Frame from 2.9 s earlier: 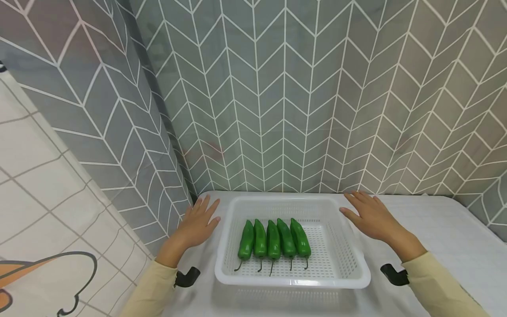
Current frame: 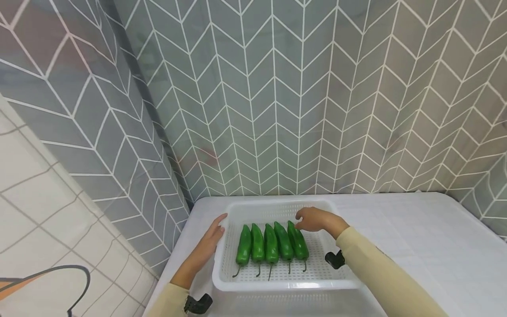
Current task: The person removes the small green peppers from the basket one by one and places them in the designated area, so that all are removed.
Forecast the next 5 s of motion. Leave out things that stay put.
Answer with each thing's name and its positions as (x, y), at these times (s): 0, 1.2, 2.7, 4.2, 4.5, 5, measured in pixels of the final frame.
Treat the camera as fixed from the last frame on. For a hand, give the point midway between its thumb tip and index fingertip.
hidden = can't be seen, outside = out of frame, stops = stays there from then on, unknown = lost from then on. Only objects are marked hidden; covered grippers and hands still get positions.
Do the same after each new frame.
small green pepper: (298, 241) (298, 241) (311, 216) (348, 214) (353, 219) (356, 234)
right hand: (295, 226) (295, 232) (309, 207) (348, 203) (354, 209) (355, 224)

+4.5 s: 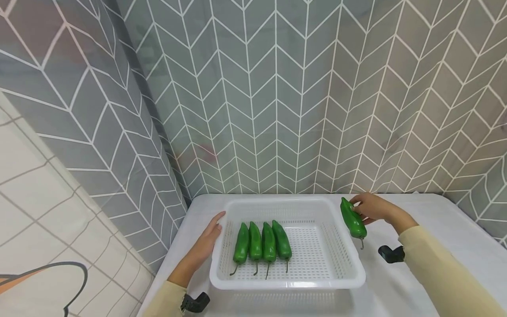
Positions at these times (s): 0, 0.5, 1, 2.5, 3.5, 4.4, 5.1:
small green pepper: (353, 219) (355, 234) (357, 241) (352, 238) stops
right hand: (352, 209) (354, 224) (354, 232) (351, 221) (332, 201) (304, 203) (295, 213)

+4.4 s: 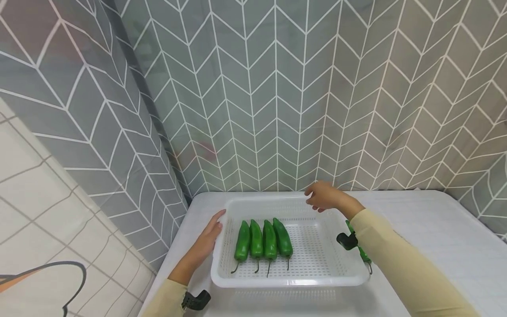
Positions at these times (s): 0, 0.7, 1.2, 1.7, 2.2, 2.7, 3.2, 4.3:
small green pepper: (284, 238) (284, 238) (284, 238) (284, 238) (282, 237) (283, 237) (283, 236) (290, 219)
right hand: (305, 201) (296, 211) (290, 216) (285, 224) (281, 230) (280, 231) (281, 229) (286, 212)

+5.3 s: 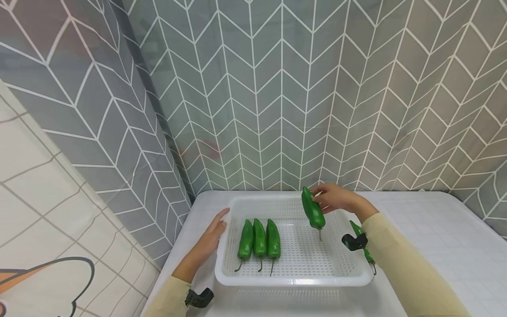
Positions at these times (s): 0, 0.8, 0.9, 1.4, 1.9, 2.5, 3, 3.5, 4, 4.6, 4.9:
small green pepper: (313, 210) (331, 206) (334, 206) (347, 208) (362, 213) (375, 224) (378, 233) (379, 240) (376, 240) stops
right hand: (310, 200) (330, 195) (332, 195) (346, 197) (362, 202) (375, 212) (377, 223) (379, 231) (376, 232) (375, 222) (367, 208)

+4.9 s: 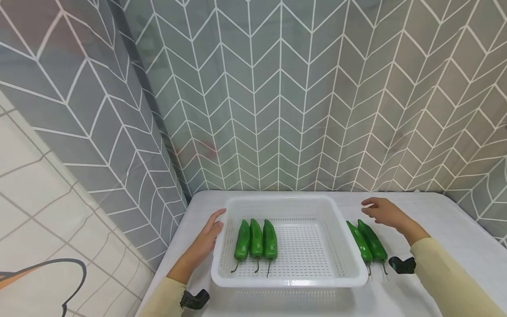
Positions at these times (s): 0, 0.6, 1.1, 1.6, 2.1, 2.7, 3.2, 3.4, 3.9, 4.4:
right hand: (364, 209) (338, 193) (321, 188) (300, 195) (285, 207) (277, 222) (272, 230) (270, 232) (270, 233) (273, 229)

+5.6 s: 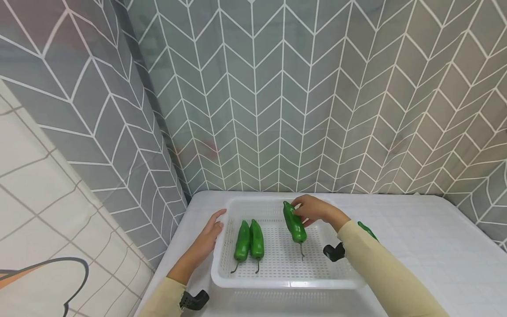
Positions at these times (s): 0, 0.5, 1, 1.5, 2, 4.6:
small green pepper: (294, 223) (304, 216) (318, 212) (332, 209) (348, 210) hidden
right hand: (290, 213) (301, 206) (314, 200) (330, 197) (346, 199) unknown

